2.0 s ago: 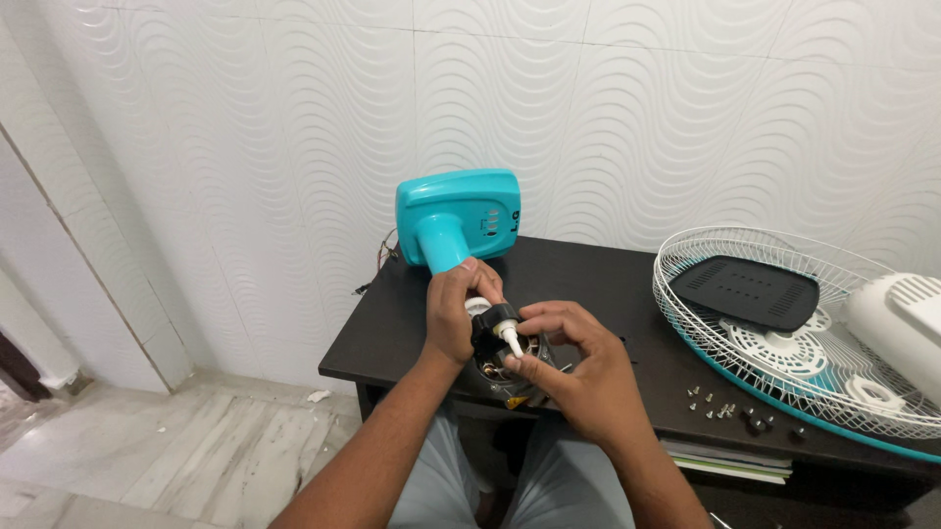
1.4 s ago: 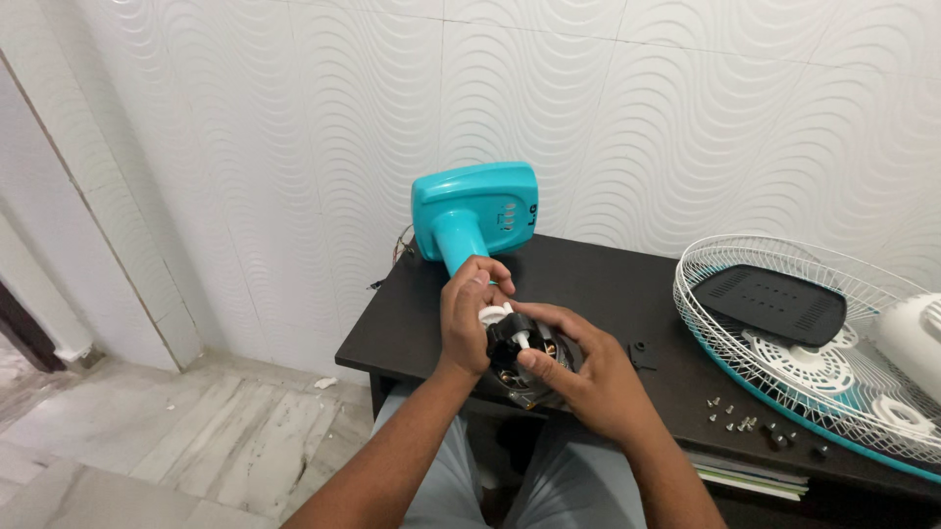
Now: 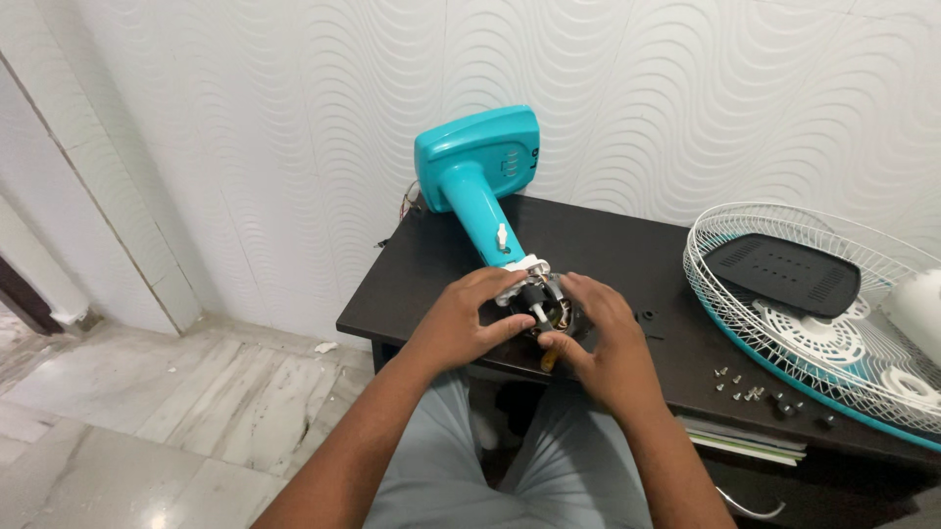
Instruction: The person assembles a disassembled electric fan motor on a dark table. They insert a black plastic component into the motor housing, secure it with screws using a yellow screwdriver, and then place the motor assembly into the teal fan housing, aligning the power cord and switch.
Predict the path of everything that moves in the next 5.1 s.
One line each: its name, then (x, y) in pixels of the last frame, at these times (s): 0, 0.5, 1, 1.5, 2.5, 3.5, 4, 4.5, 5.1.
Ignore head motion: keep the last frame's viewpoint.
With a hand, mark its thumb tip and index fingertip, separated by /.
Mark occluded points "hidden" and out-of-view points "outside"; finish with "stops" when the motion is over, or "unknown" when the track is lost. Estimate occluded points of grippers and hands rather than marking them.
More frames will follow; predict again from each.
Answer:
yellow screwdriver: (548, 359) (570, 350) (585, 344) (618, 331) (681, 333) (694, 344) stops
right hand: (542, 341)/(565, 282) (533, 352)/(580, 326) (573, 359)/(605, 335) (615, 354)/(631, 348) (676, 354)/(690, 358) (764, 356)/(773, 347) (732, 363)/(733, 354) (753, 357)/(749, 342) (761, 375)/(756, 362)

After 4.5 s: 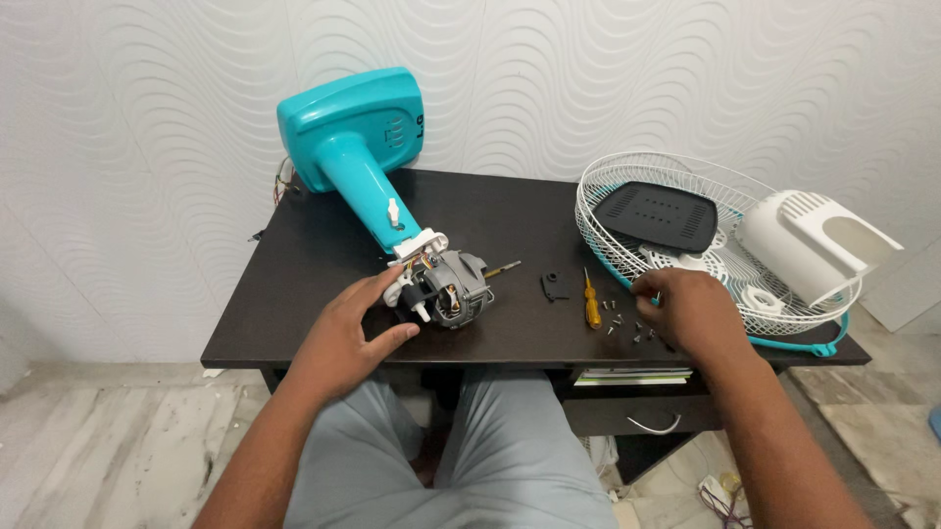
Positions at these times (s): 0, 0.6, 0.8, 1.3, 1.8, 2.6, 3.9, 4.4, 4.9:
right hand: (641, 306)/(636, 291) (650, 320)/(644, 308) (655, 322)/(643, 313) (642, 325)/(639, 312) (640, 322)/(638, 312) (677, 287)/(669, 277) (646, 323)/(642, 308) (664, 330)/(664, 316) (654, 339)/(652, 334)

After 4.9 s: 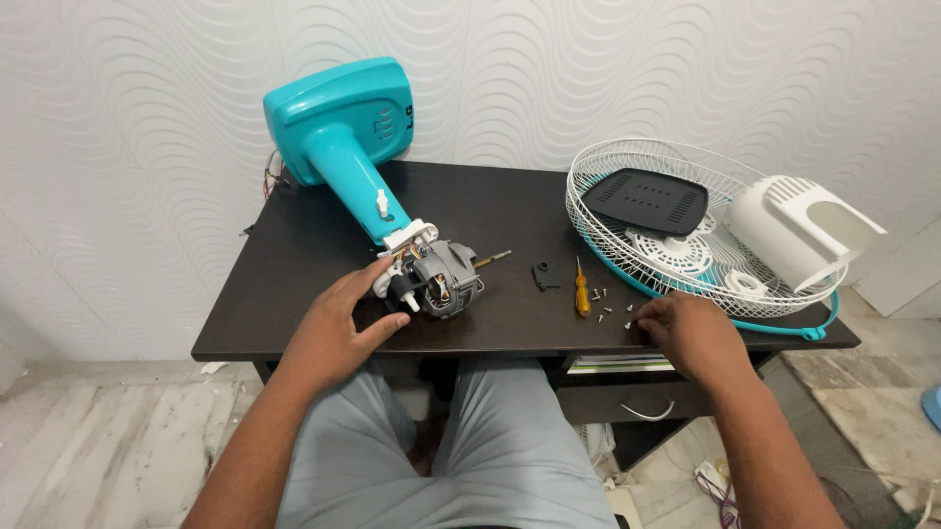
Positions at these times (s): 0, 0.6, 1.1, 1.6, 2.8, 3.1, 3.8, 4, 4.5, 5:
right hand: (644, 327)/(642, 322) (650, 321)/(648, 311) (649, 325)/(648, 307) (609, 323)/(597, 312) (656, 333)/(656, 319) (647, 336)/(651, 323) (622, 310)/(614, 299) (615, 309)/(607, 301) (617, 290)/(617, 283) (624, 288)/(623, 277)

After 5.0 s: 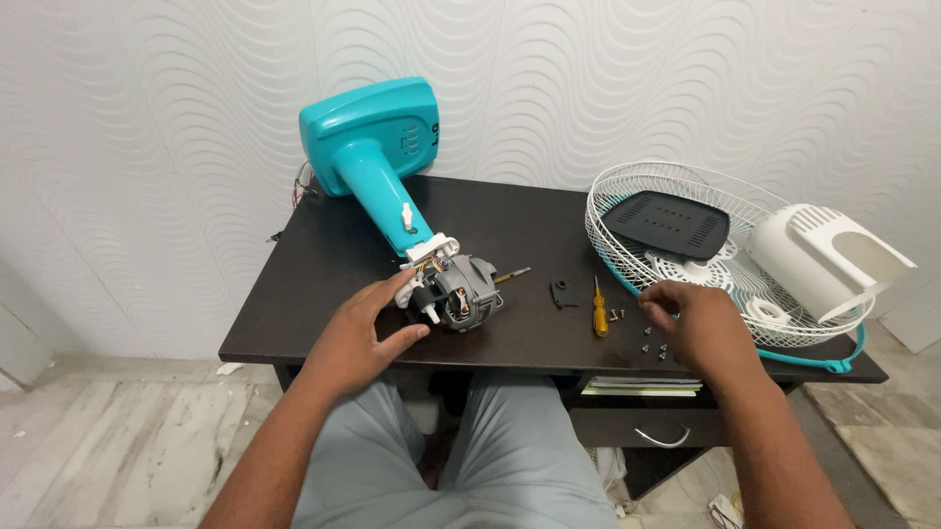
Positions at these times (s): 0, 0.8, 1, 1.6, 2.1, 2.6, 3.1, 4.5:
small black plastic gearbox cover: (562, 294) (562, 294) (562, 294) (562, 294) (554, 300) (442, 340) (439, 339) (445, 326)
left hand: (425, 333)/(412, 266) (422, 332)/(409, 267) (421, 335)/(408, 269) (421, 336)/(408, 275) (427, 339)/(411, 277) (410, 351)/(402, 271) (414, 355)/(408, 271) (440, 332)/(436, 319)
right hand: (646, 310)/(645, 298) (639, 336)/(634, 326) (641, 339)/(636, 330) (566, 297)/(555, 268) (553, 305)/(564, 285) (444, 348)/(450, 324) (451, 349)/(457, 328) (448, 348)/(457, 331)

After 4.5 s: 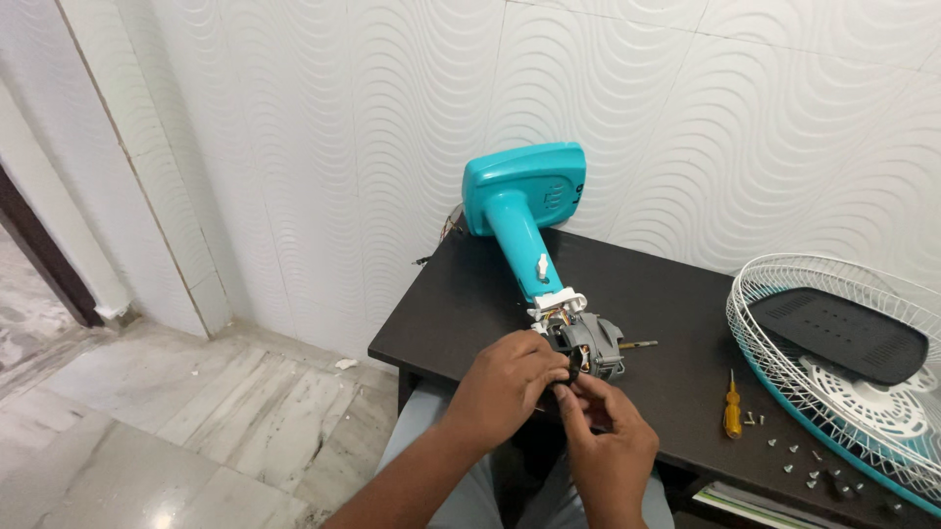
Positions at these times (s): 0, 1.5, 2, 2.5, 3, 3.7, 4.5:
left hand: (565, 374)/(564, 362) (552, 393)/(552, 331) (547, 384)/(553, 330) (550, 376)/(555, 333) (546, 375)/(554, 331) (541, 381)/(555, 329) (549, 408)/(542, 400)
right hand: (565, 393)/(576, 378) (577, 377)/(577, 376) (578, 371)/(581, 375) (571, 383)/(571, 341) (592, 372)/(596, 365) (596, 359)/(593, 350) (568, 397)/(587, 363)

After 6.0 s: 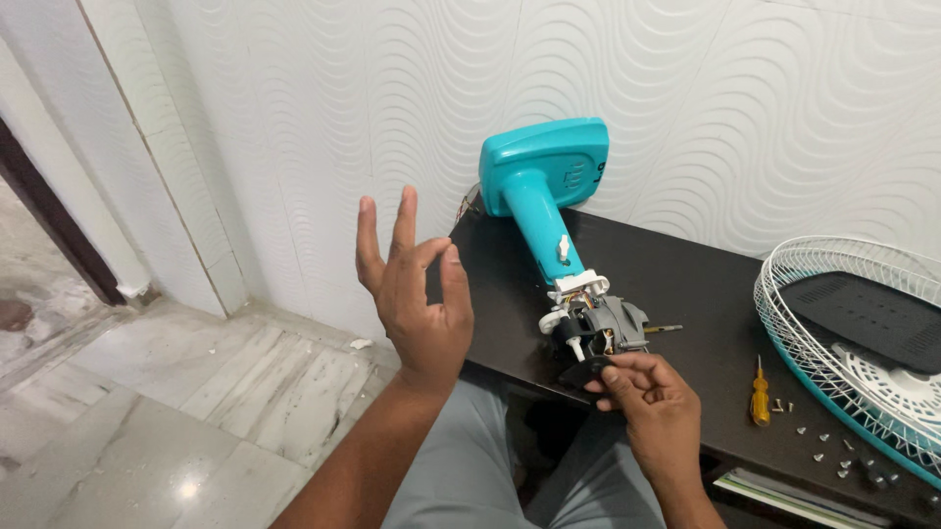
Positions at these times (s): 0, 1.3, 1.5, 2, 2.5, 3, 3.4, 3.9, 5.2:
small black plastic gearbox cover: (587, 372) (583, 334) (578, 339) (578, 340) (580, 342) (580, 342) (580, 342) (576, 342) (567, 340)
left hand: (451, 255)/(450, 257) (532, 311)/(523, 282) (551, 343)/(500, 285) (563, 363)/(551, 295) (572, 363)/(565, 306) (568, 357)/(565, 301) (566, 361)/(565, 304) (565, 359)/(567, 304) (566, 362)/(569, 314)
right hand: (612, 372)/(608, 361) (594, 347)/(598, 335) (591, 349)/(596, 338) (590, 346)/(598, 336) (531, 411)/(537, 392) (598, 360)/(679, 323) (589, 373)/(641, 319) (572, 379)/(585, 334) (856, 444)/(884, 440)

